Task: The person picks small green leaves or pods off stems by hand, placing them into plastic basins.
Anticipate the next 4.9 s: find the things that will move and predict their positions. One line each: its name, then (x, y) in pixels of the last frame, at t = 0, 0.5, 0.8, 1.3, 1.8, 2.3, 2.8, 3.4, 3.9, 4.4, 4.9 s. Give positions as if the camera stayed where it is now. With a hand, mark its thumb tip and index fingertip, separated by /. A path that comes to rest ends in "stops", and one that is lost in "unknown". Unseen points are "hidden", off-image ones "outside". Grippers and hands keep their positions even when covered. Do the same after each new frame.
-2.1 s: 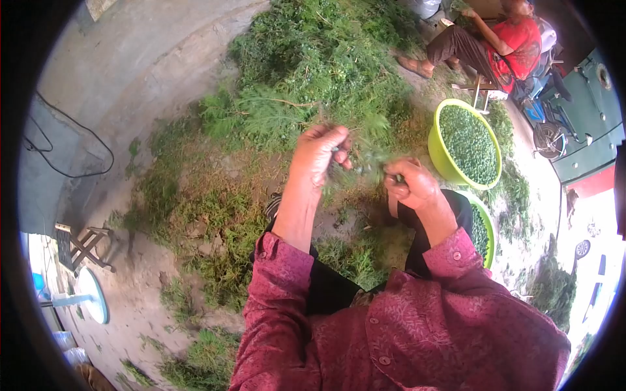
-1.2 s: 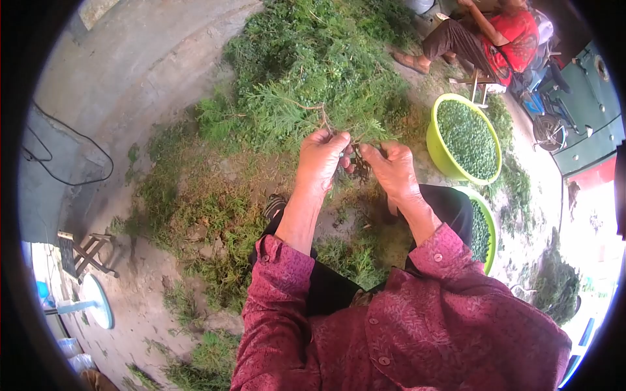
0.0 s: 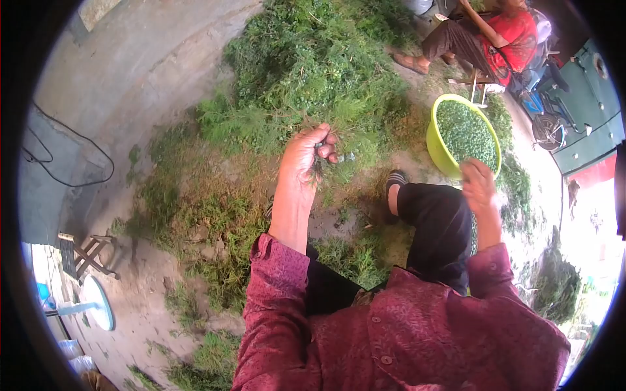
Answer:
green cypress sprig with pods: (303, 127) (343, 127) (343, 134) (327, 126) (329, 129) (330, 125) (363, 136) (404, 146) (378, 142) (401, 150) (404, 157)
left hand: (324, 125)/(327, 128) (359, 135)/(359, 140) (361, 138)/(362, 145) (352, 132)/(354, 137) (352, 134)/(352, 139) (354, 134)/(354, 140) (377, 145)/(374, 150) (416, 162)/(412, 157) (400, 145)/(396, 146) (407, 149)/(402, 156) (416, 159)/(411, 160)
right hand: (465, 167)/(464, 166) (460, 171)/(457, 165) (382, 156)/(372, 152) (395, 183)/(390, 180) (374, 166)/(377, 156) (382, 168)/(377, 161) (390, 169)/(381, 171) (429, 177)/(426, 173) (432, 186)/(430, 187) (414, 192)/(419, 194) (413, 178)/(409, 182)

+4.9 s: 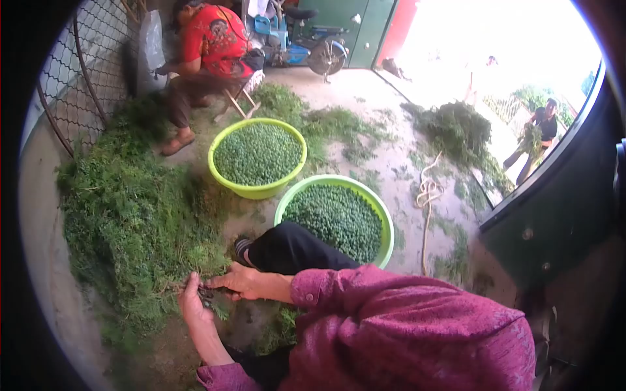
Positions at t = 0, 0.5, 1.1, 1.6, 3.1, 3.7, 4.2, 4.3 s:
green cypress sprig with pods: (186, 278) (179, 280) (169, 295) (165, 300) (158, 298) (165, 276) (139, 314) (151, 336)
left hand: (192, 271)/(191, 274) (191, 274)/(193, 271) (178, 283)/(180, 282) (172, 286)/(172, 286) (162, 290)/(165, 291) (163, 273)/(164, 273) (141, 305)/(143, 306) (157, 332)/(158, 332)
right hand: (207, 282)/(212, 283) (236, 294)/(226, 286) (201, 287)/(203, 276) (211, 294)/(216, 298) (314, 217)/(310, 203) (195, 282)/(203, 279) (290, 202)/(294, 200) (294, 209)/(297, 207)

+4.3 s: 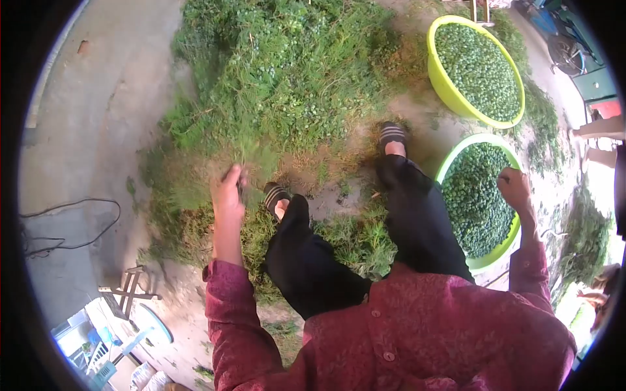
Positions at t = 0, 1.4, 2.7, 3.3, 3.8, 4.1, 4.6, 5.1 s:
left hand: (237, 167)/(239, 167) (305, 145)/(302, 128) (330, 150)/(329, 134) (332, 154)/(330, 138) (332, 161)/(330, 147) (333, 164)/(330, 152) (336, 172)/(334, 159) (337, 173)/(333, 162)
right hand: (501, 179)/(503, 180) (364, 104)/(362, 104) (370, 106)/(377, 103) (364, 112)/(365, 107) (347, 135)/(346, 133) (358, 127)/(361, 133) (349, 131)/(348, 126) (331, 136)/(333, 134)

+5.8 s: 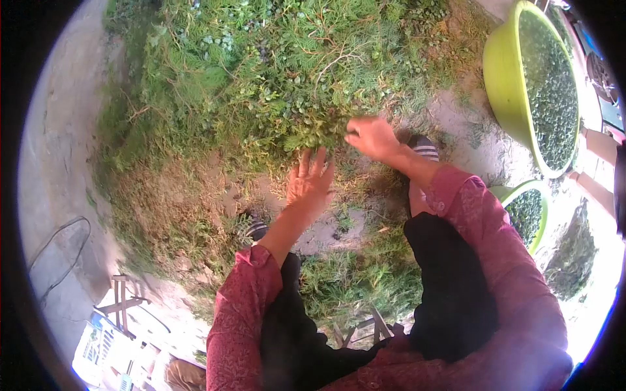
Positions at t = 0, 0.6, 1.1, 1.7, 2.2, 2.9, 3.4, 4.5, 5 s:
handful of small green pods: hidden (393, 132) (366, 162) (371, 165) (389, 153) (416, 127) hidden hidden hidden
left hand: (330, 191)/(332, 162) (344, 222)/(346, 194) (357, 181)/(351, 171) (355, 161)/(363, 172) (376, 197)/(368, 200) (375, 230)/(369, 217) (373, 229)/(368, 216) (382, 200)/(376, 178) (388, 202)/(384, 202)
right hand: (348, 138)/(352, 131) (385, 136)/(388, 132) (360, 170)/(364, 160) (368, 173)/(373, 165) (387, 159)/(391, 155) (416, 125)/(415, 124) (422, 105)/(422, 95) (420, 112)/(412, 112) (411, 148)/(405, 149)

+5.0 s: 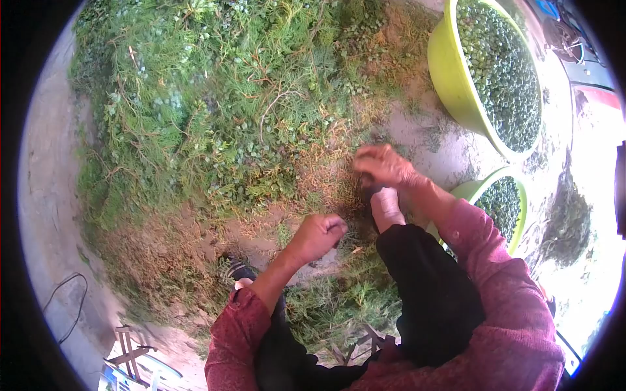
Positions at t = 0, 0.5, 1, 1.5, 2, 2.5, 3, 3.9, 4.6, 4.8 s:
handful of small green pods: hidden hidden (345, 195) (354, 173) (356, 121) (338, 191) (346, 183) (357, 171) (374, 140) (368, 152)
left hand: (345, 228)/(342, 229) (344, 235)/(337, 217) (334, 202)/(329, 177) (331, 221)/(327, 220) (336, 226)/(333, 225) (320, 191)/(327, 184) (321, 197)/(321, 194) (347, 226)/(347, 223) (342, 236)/(337, 221) (335, 238)/(330, 225)
right hand: (358, 172)/(354, 174) (357, 145)/(361, 142) (332, 189)/(330, 194) (352, 171)/(348, 177) (351, 123)/(353, 112) (330, 184)/(326, 182) (332, 197)/(328, 197) (348, 162)/(345, 164) (365, 140)/(363, 132) (365, 136)/(361, 144)

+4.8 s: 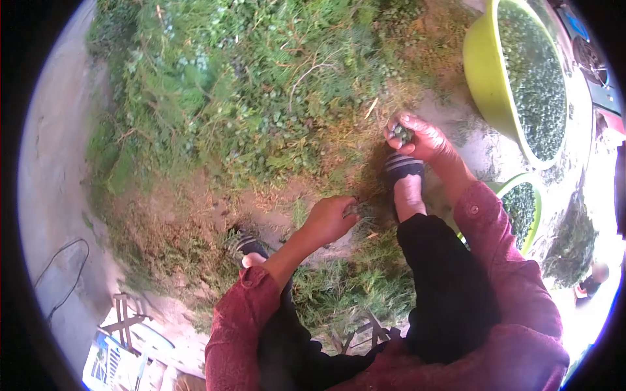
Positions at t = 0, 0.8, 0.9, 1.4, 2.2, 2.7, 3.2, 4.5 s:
handful of small green pods: (402, 134) (373, 155) (372, 155) hidden hidden hidden hidden hidden
left hand: (356, 220)/(352, 206) (330, 209)/(323, 197) (333, 210)/(326, 198) (341, 207)/(334, 199) (339, 214)/(333, 200) (302, 146)/(296, 135) (302, 158)/(302, 157) (327, 179)/(322, 188)
right hand: (402, 118)/(396, 125) (357, 150)/(352, 148) (359, 148)/(354, 148) (367, 148)/(367, 145) (521, 227)/(526, 214) (371, 208)/(371, 194) (352, 159)/(351, 153) (336, 169)/(334, 158)

